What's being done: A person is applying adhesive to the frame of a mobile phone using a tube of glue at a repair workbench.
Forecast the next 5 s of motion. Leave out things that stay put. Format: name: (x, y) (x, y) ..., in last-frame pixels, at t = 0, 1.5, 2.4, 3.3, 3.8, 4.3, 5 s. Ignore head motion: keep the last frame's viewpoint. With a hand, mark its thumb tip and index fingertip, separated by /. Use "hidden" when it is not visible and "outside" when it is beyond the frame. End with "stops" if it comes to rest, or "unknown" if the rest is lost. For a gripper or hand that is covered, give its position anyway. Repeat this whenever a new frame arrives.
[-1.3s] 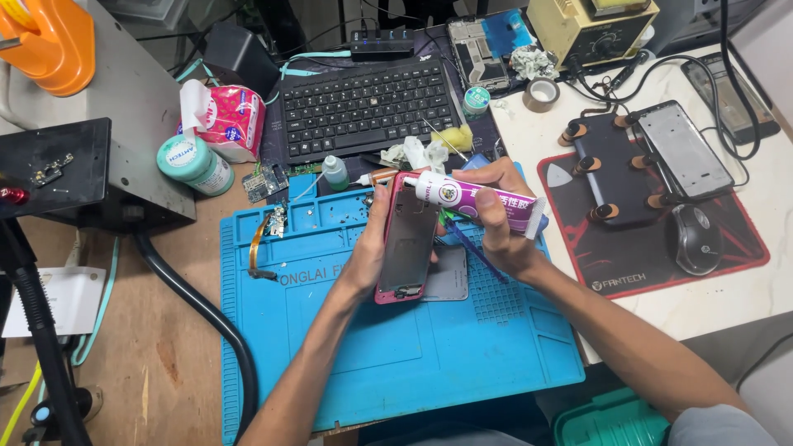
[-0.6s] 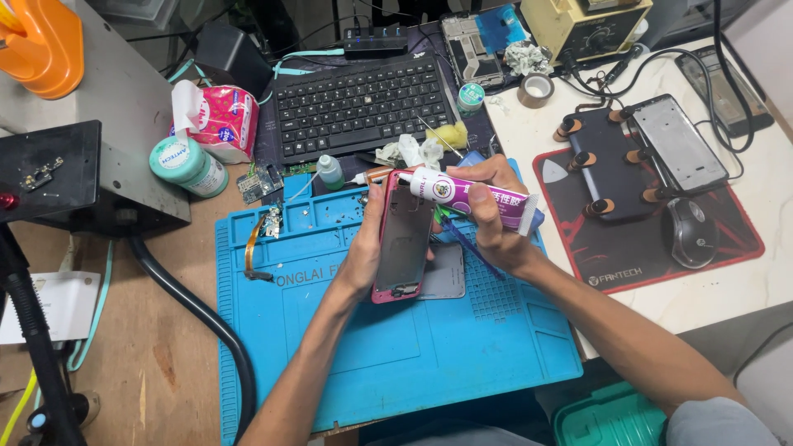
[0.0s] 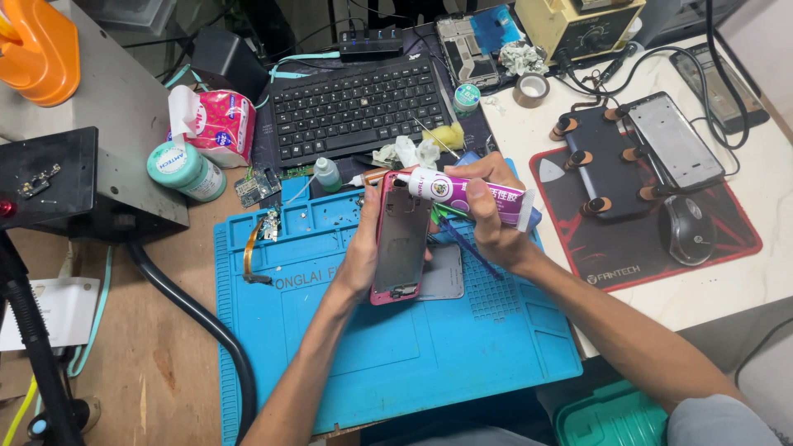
purple and white glue tube: (466, 196) (469, 196) (470, 193) (475, 188) (476, 187) (479, 186) (481, 182)
left hand: (369, 197)/(420, 175) (364, 194)/(417, 168) (360, 191)/(415, 167) (354, 190)/(411, 163) (352, 190)/(409, 160) (349, 193)/(405, 163) (345, 190)/(402, 156)
right hand: (475, 179)/(456, 178) (471, 183)/(460, 181) (475, 179)/(458, 179) (464, 186)/(463, 177) (480, 172)/(467, 173) (470, 175)/(467, 169) (477, 165)/(469, 166)

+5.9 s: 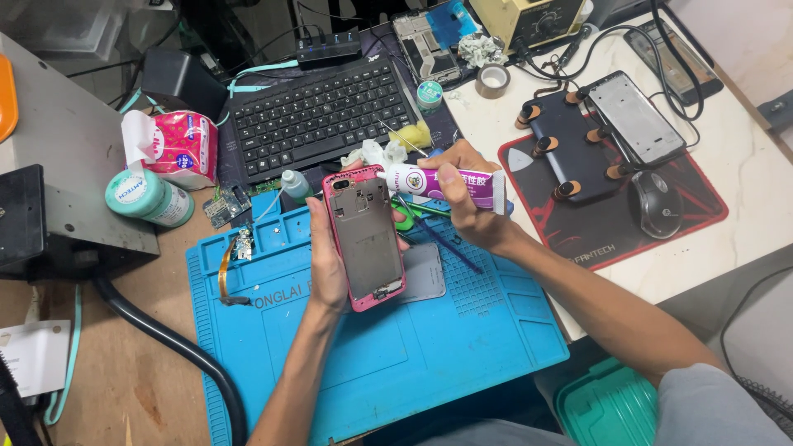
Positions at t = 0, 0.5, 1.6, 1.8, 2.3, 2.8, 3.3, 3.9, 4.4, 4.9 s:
left hand: (315, 210)/(368, 172) (312, 200)/(370, 162) (294, 198)/(377, 177) (302, 205)/(365, 171) (301, 205)/(361, 169) (294, 205)/(358, 167) (286, 199)/(348, 158) (283, 199)/(344, 157) (284, 200)/(342, 157) (283, 198)/(337, 156)
right hand: (441, 166)/(430, 173) (431, 180)/(427, 177) (443, 176)/(439, 171) (431, 180)/(438, 175) (444, 170)/(437, 172) (441, 177)/(434, 178) (437, 182)/(429, 182) (434, 187)/(428, 188) (425, 201)/(425, 190) (425, 202)/(425, 192)

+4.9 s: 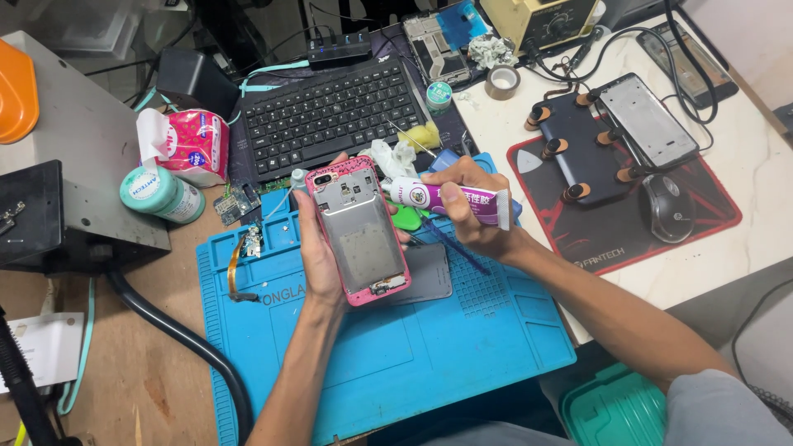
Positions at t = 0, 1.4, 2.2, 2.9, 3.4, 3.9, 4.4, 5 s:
pink phone frame: (358, 230) (359, 219) (354, 216) (349, 215) (346, 213) (343, 213) (339, 211) (336, 210)
purple and white glue tube: (447, 199) (447, 203) (444, 206) (442, 209) (440, 212) stops
left hand: (293, 195)/(346, 154) (376, 202)/(357, 173) (360, 202)/(340, 177) (354, 200)/(334, 176) (351, 201)/(330, 175) (344, 201)/(326, 178) (339, 196)/(323, 174) (340, 193)/(325, 173)
right hand: (433, 201)/(433, 192) (434, 206)/(434, 198) (432, 209)/(429, 199) (428, 209)/(431, 199) (425, 215)/(429, 203) (424, 216)/(428, 204) (422, 218)/(425, 205) (418, 219)/(422, 209)

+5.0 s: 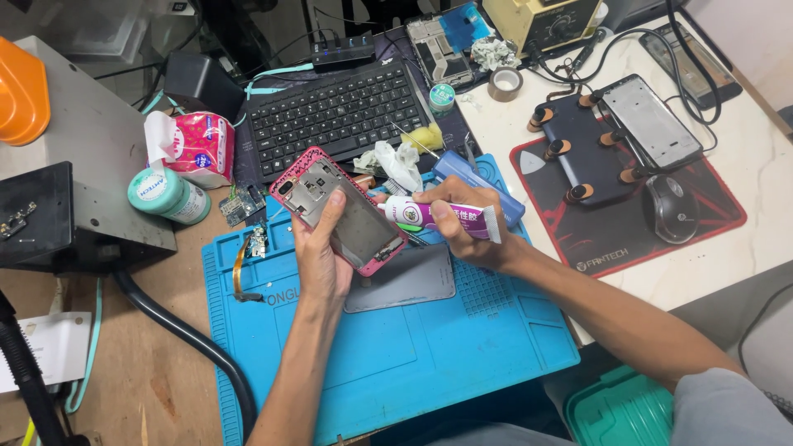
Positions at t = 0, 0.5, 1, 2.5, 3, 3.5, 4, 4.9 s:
pink phone frame: (339, 211) (337, 210) (332, 209) (321, 207) (317, 206) (314, 206) (310, 206) (363, 221)
purple and white glue tube: (439, 217) (439, 219) (438, 219) (437, 222) (437, 224) (436, 226) (436, 225) (453, 205)
left hand: (344, 194)/(329, 174) (338, 195)/(323, 176) (334, 193)/(322, 174) (317, 191)/(304, 175) (312, 189)/(298, 172) (310, 189)/(298, 172) (306, 188)/(291, 173) (376, 200)/(366, 181)
right hand: (421, 219)/(425, 210) (418, 226)/(425, 216) (421, 229)/(426, 214) (422, 224)/(421, 212) (426, 222)/(420, 213) (428, 218)/(419, 215) (426, 219)/(419, 213) (447, 203)/(446, 191)

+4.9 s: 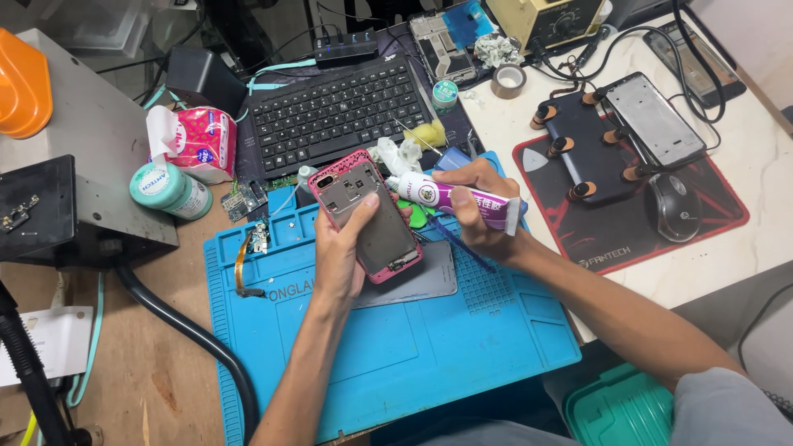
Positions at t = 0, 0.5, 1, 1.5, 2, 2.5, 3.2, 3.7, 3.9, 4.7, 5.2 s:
pink phone frame: (365, 217) (372, 218) (377, 221) (377, 219) (374, 217) (370, 216) (367, 211) (364, 210) (362, 210) (357, 208) (353, 206)
purple and white glue tube: (456, 201) (454, 197) (455, 197) (455, 195) (451, 203) (450, 203) (447, 205) (445, 210) stops
left hand: (379, 196)/(368, 176) (384, 197)/(381, 184) (391, 199)/(388, 187) (385, 198)/(383, 189) (380, 199)/(377, 187) (377, 197)/(374, 186) (370, 194)/(367, 182) (367, 194)/(364, 180) (365, 192)/(361, 180) (357, 191)/(355, 178) (350, 190)/(349, 177)
right hand: (450, 198)/(449, 186) (456, 187)/(442, 177) (434, 195)/(437, 186) (453, 186)/(443, 176) (450, 191)/(439, 185) (451, 189)/(439, 185) (445, 193)/(435, 191) (429, 208)/(428, 205) (429, 205)/(431, 201) (429, 205)/(431, 204) (427, 205)/(425, 201)

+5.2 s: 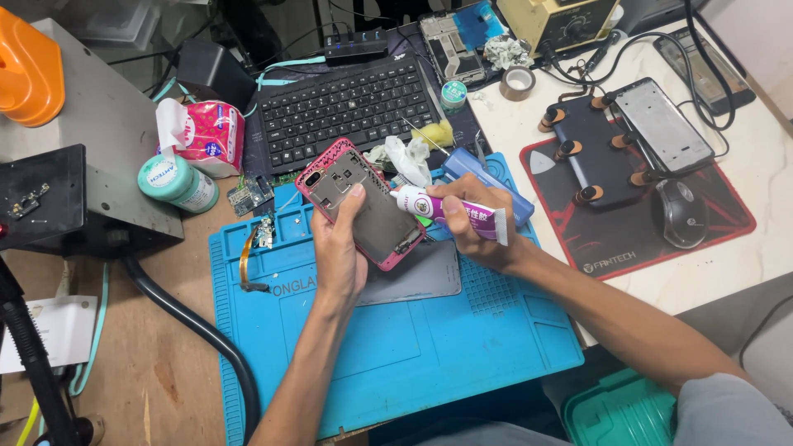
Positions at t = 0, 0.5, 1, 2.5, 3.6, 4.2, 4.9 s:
pink phone frame: (361, 204) (356, 204) (349, 202) (333, 199) (326, 198) (327, 198) (314, 179)
purple and white glue tube: (450, 212) (447, 215) (446, 217) (444, 222) (444, 227) (456, 214) (464, 197)
left hand: (358, 188)/(357, 175) (354, 187)/(352, 174) (347, 185)/(344, 172) (325, 185)/(321, 172) (317, 183)/(317, 175) (318, 181)/(320, 169) (338, 188)/(320, 164)
right hand: (435, 206)/(433, 201) (432, 212)/(434, 208) (427, 218)/(430, 212) (438, 215)/(432, 212) (429, 229)/(429, 216) (440, 217)/(444, 205) (463, 190)/(452, 179)

